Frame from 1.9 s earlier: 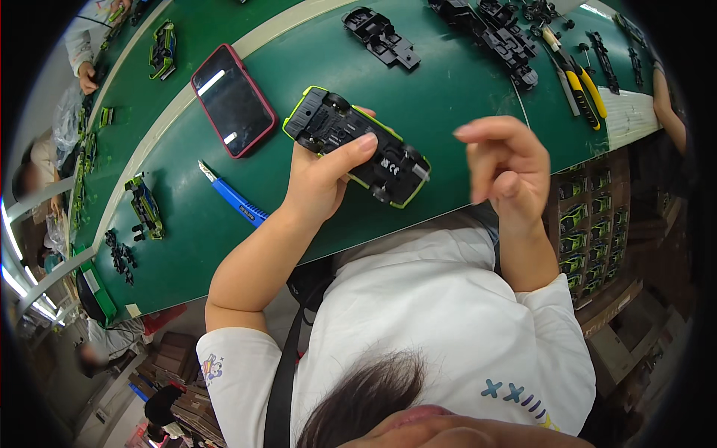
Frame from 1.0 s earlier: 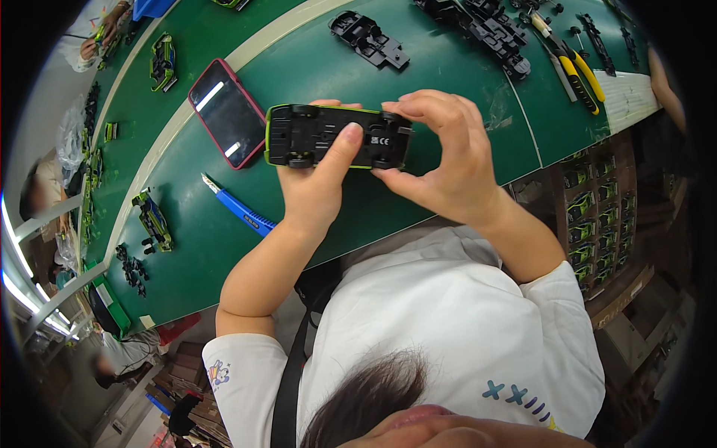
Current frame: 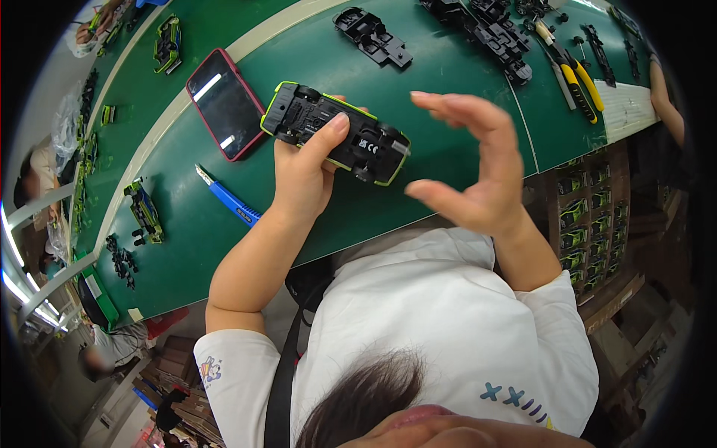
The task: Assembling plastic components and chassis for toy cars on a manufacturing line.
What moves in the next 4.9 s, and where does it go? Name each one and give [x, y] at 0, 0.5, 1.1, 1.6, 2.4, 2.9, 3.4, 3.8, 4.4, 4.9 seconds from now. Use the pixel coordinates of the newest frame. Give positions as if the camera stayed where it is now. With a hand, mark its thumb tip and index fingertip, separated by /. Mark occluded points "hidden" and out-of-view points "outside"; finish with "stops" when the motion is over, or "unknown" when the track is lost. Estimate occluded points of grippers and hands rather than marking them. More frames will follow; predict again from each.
lime green toy car: [335, 133] [350, 147] [341, 130] [381, 139] [405, 190] [377, 176] [372, 172] stops
left hand: [340, 118]/[332, 98] [358, 136]/[362, 115] [329, 123]/[338, 104] [270, 176]/[369, 115] [405, 196]/[417, 176] [404, 184]/[393, 148] [400, 183]/[390, 145] [399, 186]/[392, 148] [395, 193]/[396, 144] [405, 203]/[400, 148]
right hand: [412, 182]/[449, 94] [542, 191]/[427, 100] [390, 203]/[418, 100] [417, 172]/[442, 70] [436, 207]/[417, 94] [444, 177]/[450, 124] [453, 189]/[438, 114] [470, 184]/[425, 116] [410, 186]/[424, 134] [397, 178]/[410, 114]

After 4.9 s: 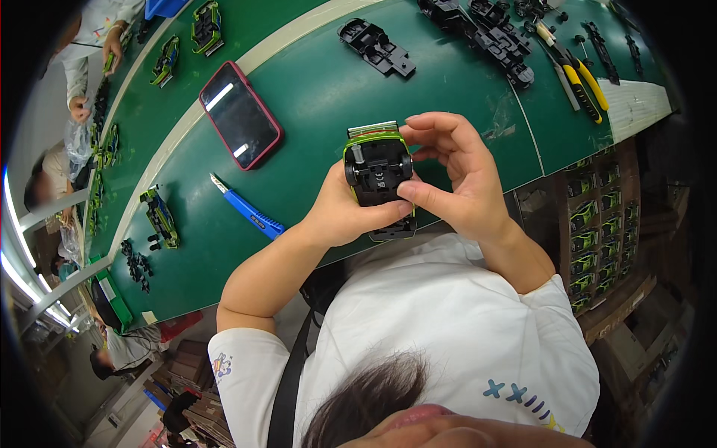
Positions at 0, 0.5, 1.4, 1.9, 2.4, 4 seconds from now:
lime green toy car: [379, 179] [389, 187] [381, 185] [376, 179] [395, 141] [392, 161]
left hand: [411, 209]/[406, 155] [401, 199]/[407, 166] [304, 137]/[402, 154] [299, 130]/[397, 144] [249, 101]/[350, 105] [229, 95]/[257, 86]
right hand: [402, 185]/[413, 122] [418, 157]/[411, 104] [408, 159]/[404, 107] [421, 160]/[415, 104] [434, 157]/[427, 111] [414, 187]/[375, 136]

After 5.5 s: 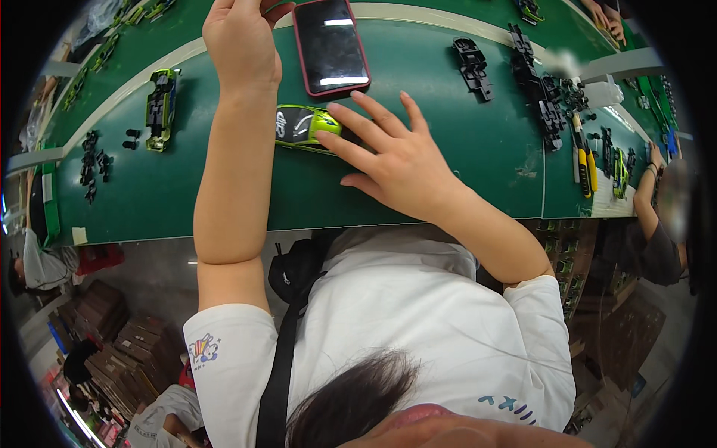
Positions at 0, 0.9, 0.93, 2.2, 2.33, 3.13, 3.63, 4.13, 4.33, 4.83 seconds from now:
lime green toy car: [296, 125] [449, 118] [448, 120] [466, 90] [459, 99] [410, 108] [434, 107] stops
lime green toy car: [620, 172] [620, 172] [620, 172] [620, 172] [620, 172] [620, 172] [636, 163] [453, 111] [447, 111] [443, 112]
left hand: outside [459, 127]/[436, 18] [468, 161]/[455, 41] [453, 260]/[489, 188] [446, 115]/[414, 45] [407, 82]/[398, 77] [408, 91]/[410, 64] [445, 95]/[451, 91] [451, 102]/[449, 90] [448, 97]/[445, 88]
right hand: [353, 179]/[331, 137] [485, 105]/[443, 77] [482, 97]/[439, 72] [500, 90]/[454, 69] [493, 95]/[445, 77] [625, 166]/[636, 179] [635, 165]/[628, 155] [501, 111]/[458, 97] [533, 110]/[501, 73] [583, 156]/[520, 65]

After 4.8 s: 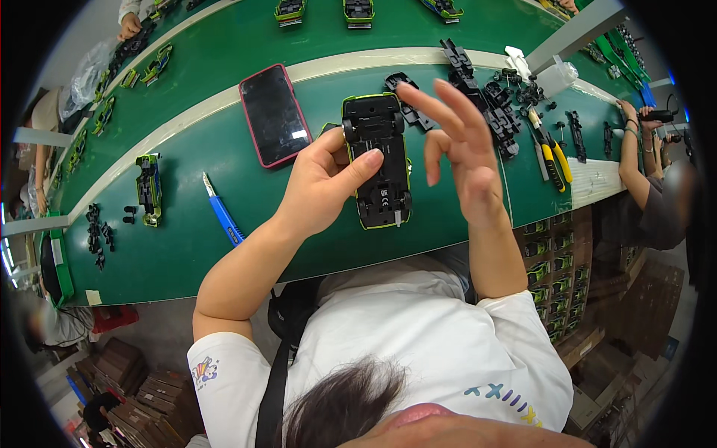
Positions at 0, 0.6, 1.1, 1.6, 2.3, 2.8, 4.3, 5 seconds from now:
lime green toy car: [376, 160] [358, 143] [375, 164] [371, 155] [356, 154] [350, 154] [315, 146] [318, 148]
left hand: [373, 147]/[377, 135] [349, 126]/[355, 124] [377, 160]/[378, 142] [378, 175]/[361, 135] [368, 173]/[356, 129] [369, 174]/[358, 128] [339, 159]/[325, 118] [344, 165]/[328, 122]
right hand: [508, 172]/[437, 91] [517, 209]/[435, 143] [510, 182]/[448, 114] [360, 182]/[423, 95] [351, 191]/[406, 118] [349, 188]/[398, 115] [334, 188]/[382, 122] [334, 187]/[378, 121]

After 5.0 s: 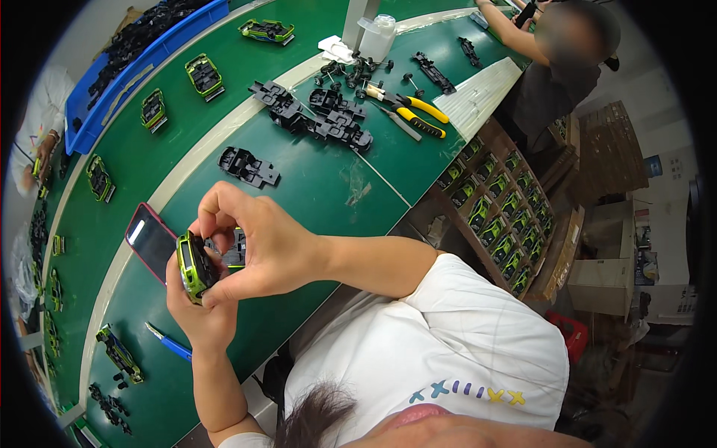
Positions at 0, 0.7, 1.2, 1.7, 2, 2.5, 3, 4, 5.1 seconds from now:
lime green toy car: [196, 267] [190, 272] [204, 273] [199, 270] [199, 270] [185, 268] [186, 270] [236, 258] [493, 133]
left hand: [221, 269]/[189, 242] [204, 279]/[202, 230] [206, 288]/[221, 234] [201, 282]/[217, 232] [197, 280]/[215, 231] [179, 271]/[193, 226] [182, 276]/[194, 227] [260, 270]/[205, 237] [247, 277]/[232, 241]
right hand: [214, 300]/[208, 229] [230, 274]/[220, 215] [286, 224]/[214, 194] [247, 225]/[223, 208] [240, 236]/[223, 206] [290, 274]/[240, 265] [284, 243]/[266, 259] [279, 299]/[270, 232] [501, 135]/[497, 122]

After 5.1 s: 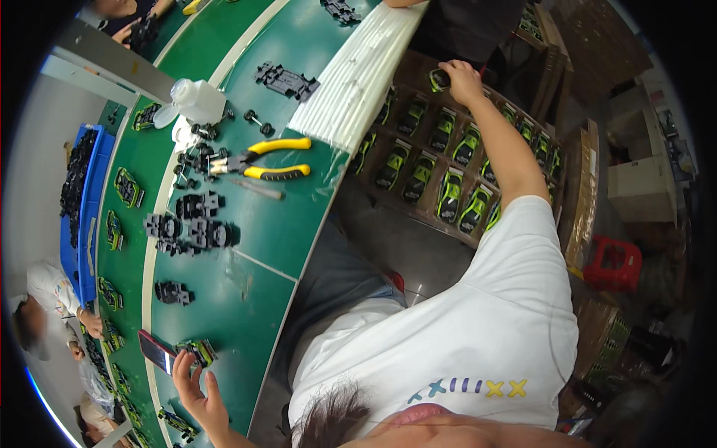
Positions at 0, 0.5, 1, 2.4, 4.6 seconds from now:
lime green toy car: [196, 353] [196, 353] [196, 353] [189, 350] [178, 369]
left hand: [205, 375]/[185, 356] [201, 374]/[182, 354] [178, 360]/[167, 349] [185, 351]/[184, 333] [180, 358]/[168, 348]
right hand: [451, 79]/[439, 65] [411, 74]/[399, 63] [435, 88]/[428, 82] [158, 354]/[155, 335] [201, 359]/[168, 351]

